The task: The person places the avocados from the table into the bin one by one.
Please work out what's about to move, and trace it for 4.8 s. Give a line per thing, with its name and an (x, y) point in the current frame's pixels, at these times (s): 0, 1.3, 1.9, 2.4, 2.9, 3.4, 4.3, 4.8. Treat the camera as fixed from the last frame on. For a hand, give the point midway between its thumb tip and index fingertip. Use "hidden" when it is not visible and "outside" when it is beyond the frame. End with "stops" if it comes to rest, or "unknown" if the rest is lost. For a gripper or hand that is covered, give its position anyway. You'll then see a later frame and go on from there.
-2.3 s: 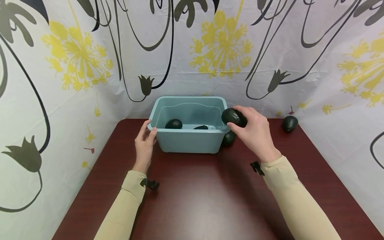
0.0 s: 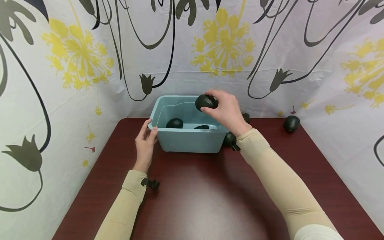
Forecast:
dark green avocado: (206, 103) (200, 125) stops
right hand: (206, 101) (206, 107) (214, 107) (229, 108) (243, 111) (243, 120) (232, 135) (232, 136)

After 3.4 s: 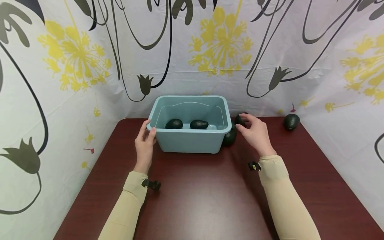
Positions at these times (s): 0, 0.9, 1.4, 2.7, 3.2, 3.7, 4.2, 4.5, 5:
dark green avocado: (229, 137) (230, 136) (231, 136) (233, 142) (237, 142) (240, 144) (244, 145) (245, 145) (246, 143)
right hand: (241, 120) (231, 134) (231, 135) (233, 141) (237, 141) (240, 143) (243, 144) (245, 144) (246, 142)

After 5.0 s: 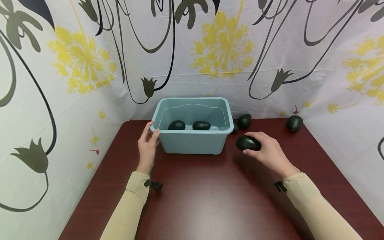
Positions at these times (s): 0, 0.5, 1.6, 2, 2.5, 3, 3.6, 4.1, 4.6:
dark green avocado: (248, 144) (249, 141) (251, 135) (249, 132) (247, 130) (243, 126) (237, 120) (232, 114) (226, 107)
right hand: (248, 143) (249, 140) (250, 134) (249, 131) (246, 129) (242, 125) (236, 119) (232, 114) (225, 107)

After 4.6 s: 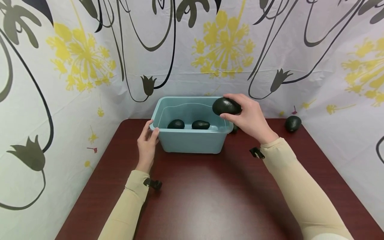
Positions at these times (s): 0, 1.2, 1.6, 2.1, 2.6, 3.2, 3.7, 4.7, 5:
dark green avocado: (226, 107) (213, 102) (212, 103) (211, 105) (212, 115) (213, 126) stops
right hand: (225, 106) (212, 101) (211, 102) (210, 106) (210, 104) (227, 99) (236, 101) (234, 119) (233, 121)

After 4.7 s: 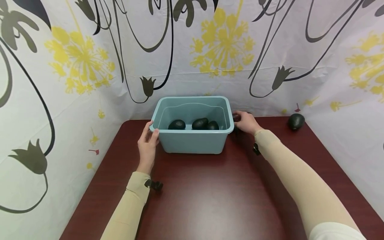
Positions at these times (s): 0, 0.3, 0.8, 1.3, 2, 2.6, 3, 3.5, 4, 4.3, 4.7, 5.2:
dark green avocado: (235, 127) (236, 124) (236, 124) (237, 125) (239, 126) (241, 124) (243, 123) (246, 122) (248, 119) (248, 117) (247, 116) (243, 115)
right hand: (235, 118) (234, 121) (234, 121) (235, 123) (240, 124) (242, 123) (246, 122) (249, 120) (253, 117) (254, 114) (253, 113) (248, 113)

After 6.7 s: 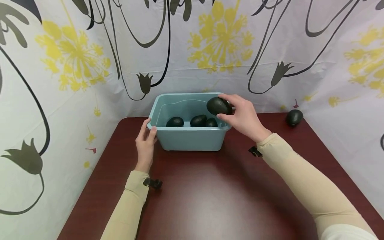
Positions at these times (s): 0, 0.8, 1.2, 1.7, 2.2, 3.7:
dark green avocado: (219, 107) (218, 109) (219, 111) (220, 114) (220, 115) hidden
right hand: (221, 106) (219, 110) (220, 111) (221, 114) (221, 115) (235, 110)

